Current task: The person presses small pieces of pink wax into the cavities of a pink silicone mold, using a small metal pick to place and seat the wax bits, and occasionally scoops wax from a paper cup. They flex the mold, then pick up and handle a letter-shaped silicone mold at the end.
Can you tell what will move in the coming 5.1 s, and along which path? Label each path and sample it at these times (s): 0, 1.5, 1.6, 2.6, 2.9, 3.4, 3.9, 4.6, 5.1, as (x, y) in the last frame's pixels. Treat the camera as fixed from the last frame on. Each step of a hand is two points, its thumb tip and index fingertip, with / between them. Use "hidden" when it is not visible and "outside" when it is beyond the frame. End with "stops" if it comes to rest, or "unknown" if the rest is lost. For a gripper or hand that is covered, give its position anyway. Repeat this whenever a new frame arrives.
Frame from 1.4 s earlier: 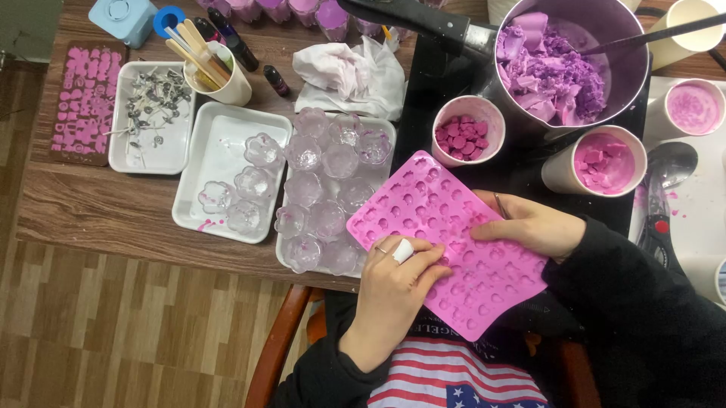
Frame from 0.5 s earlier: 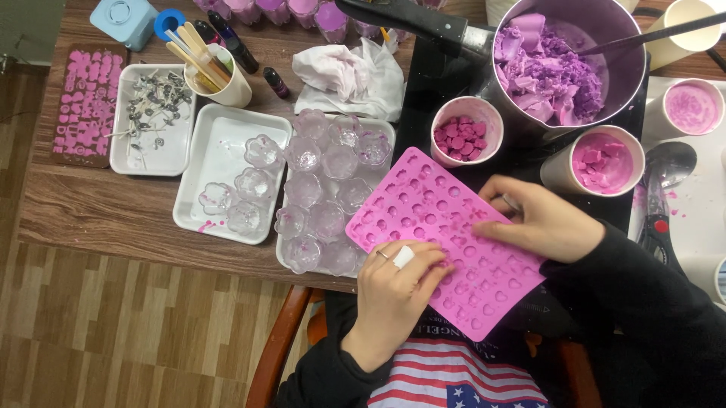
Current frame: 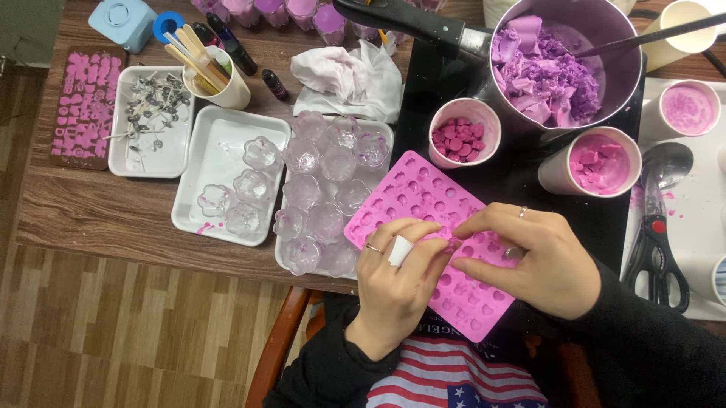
metal tweezers: (510, 249) (569, 216) (562, 223) (547, 257) (546, 255) (551, 251) (600, 246) (646, 212) (630, 210)
left hand: (449, 251)/(443, 238) (462, 262)/(447, 223) (466, 264)/(449, 222) (474, 264)/(459, 228) stops
right hand: (457, 265)/(457, 233) (558, 201)/(527, 202) (551, 210)/(524, 214) (521, 252)/(524, 242) (518, 252)/(523, 242) (524, 248)/(528, 242) (579, 236)/(579, 237) (610, 196)/(623, 184) (596, 199)/(603, 187)

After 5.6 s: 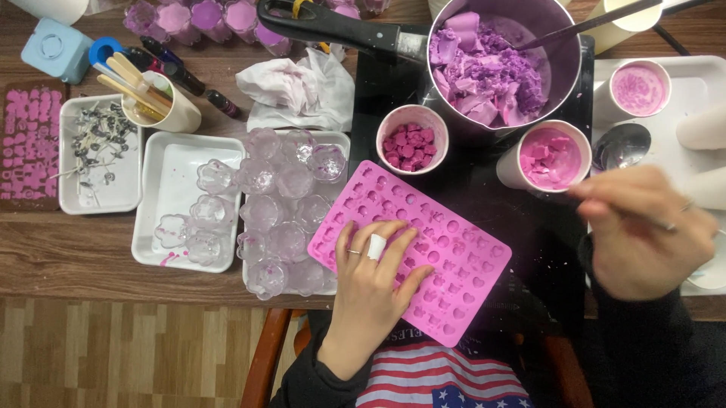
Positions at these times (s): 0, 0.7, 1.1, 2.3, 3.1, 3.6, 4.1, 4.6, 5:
metal tweezers: (622, 210) (474, 245) (469, 240) (472, 248) (468, 252) (504, 248) (610, 185) (597, 194) (609, 189)
left hand: (429, 271)/(411, 233) (426, 270)/(415, 238) (425, 270)/(414, 239) (425, 270)/(413, 239) (422, 267)/(411, 237) (422, 265)/(408, 233) (426, 265)/(412, 235) (507, 234)/(524, 174) (540, 222)/(549, 152)
right hand: (579, 194)/(585, 190) (458, 252)/(460, 241) (457, 250)/(459, 237) (459, 254)/(459, 244) (451, 258)/(452, 246) (478, 246)/(482, 239) (586, 171)/(598, 172) (560, 193)/(579, 181) (572, 191)/(592, 177)

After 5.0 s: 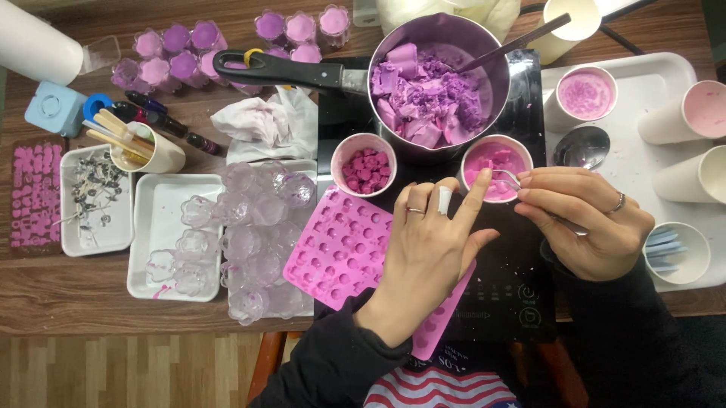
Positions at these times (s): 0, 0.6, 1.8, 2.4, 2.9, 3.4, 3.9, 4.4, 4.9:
metal tweezers: (542, 202) (552, 193) (429, 250) (428, 247) (428, 246) (428, 250) (422, 258) (420, 258) (426, 258)
left hand: (492, 235)/(486, 171) (500, 235)/(494, 175) (378, 280)/(365, 254) (383, 280)/(371, 250) stops
right hand: (512, 205)/(525, 191) (520, 190)/(536, 176) (412, 259)/(413, 248) (414, 254)/(415, 244) (415, 253)/(416, 243) (414, 259)/(416, 247) (405, 267)/(408, 254) (403, 266)/(406, 253) (410, 262)/(413, 251)

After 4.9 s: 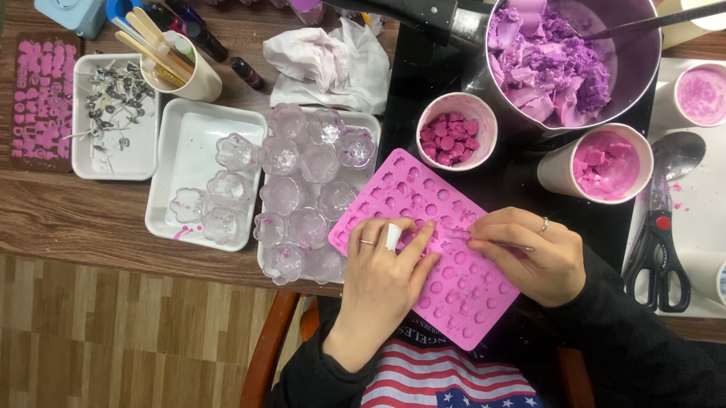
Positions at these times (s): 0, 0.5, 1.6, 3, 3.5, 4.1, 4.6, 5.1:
metal tweezers: (492, 241) (488, 235) (490, 238) (489, 239) (545, 247) (665, 216) (702, 237) (570, 280)
left hand: (436, 257)/(428, 224) (436, 257)/(428, 224) (439, 243)/(431, 223) (438, 240)/(438, 227) (443, 244)/(440, 223) (522, 253)/(550, 205) (524, 238)/(543, 173) (439, 271)/(433, 234)
right hand: (471, 243)/(478, 232) (467, 243)/(474, 230) (472, 245)/(474, 235) (473, 243)/(474, 235) (519, 245)/(522, 236) (622, 199)/(646, 192) (650, 218)/(679, 214) (527, 283)/(533, 268)

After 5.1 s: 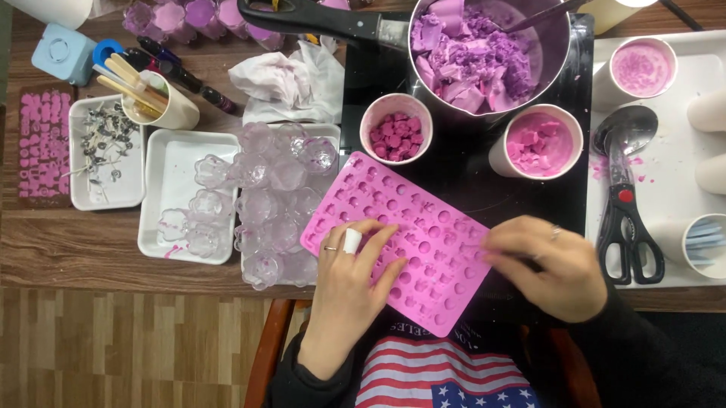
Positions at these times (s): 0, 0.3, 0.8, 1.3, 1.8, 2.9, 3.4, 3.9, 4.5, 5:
pink silicone mold: (400, 243) (402, 242) (402, 244) (409, 252) (409, 228) (469, 112) outside outside outside outside
metal tweezers: (520, 256) (588, 222) (538, 224) (503, 226) (535, 202) outside outside outside outside outside
left hand: (403, 262)/(393, 227) (356, 244)/(332, 212) (338, 239)/(317, 211) (329, 242)/(316, 232) (331, 247)/(318, 235) (358, 183)/(320, 121) outside outside outside outside
right hand: (484, 264)/(485, 249) (565, 213)/(555, 204) (469, 257)/(470, 221) (471, 245)/(473, 224) (481, 209)/(480, 180) (635, 87)/(667, 24) outside outside outside outside

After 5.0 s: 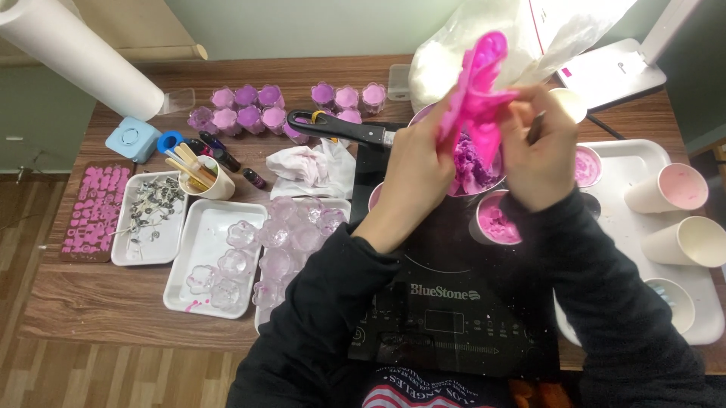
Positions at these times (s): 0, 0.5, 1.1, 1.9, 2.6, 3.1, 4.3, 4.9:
pink silicone mold: (476, 100) (471, 82) (411, 205) (403, 313) (399, 317) (411, 316) (425, 305) (423, 303)
metal tweezers: (535, 128) (609, 109) (548, 166) (535, 277) (474, 300) (429, 316) (525, 232) (512, 294)
left hand: (449, 131)/(458, 79) (418, 111)/(417, 84) (333, 201)/(338, 175) (313, 313)/(349, 288) (360, 315)/(376, 307) (383, 313)/(397, 298) (391, 322)/(391, 285) (399, 323)/(388, 281)
right hand: (494, 107)/(491, 104) (552, 79)/(548, 80) (508, 153)/(501, 146) (494, 270)/(488, 256) (453, 300)/(455, 288) (419, 332)/(413, 306) (503, 224)/(506, 217) (523, 282)/(485, 285)

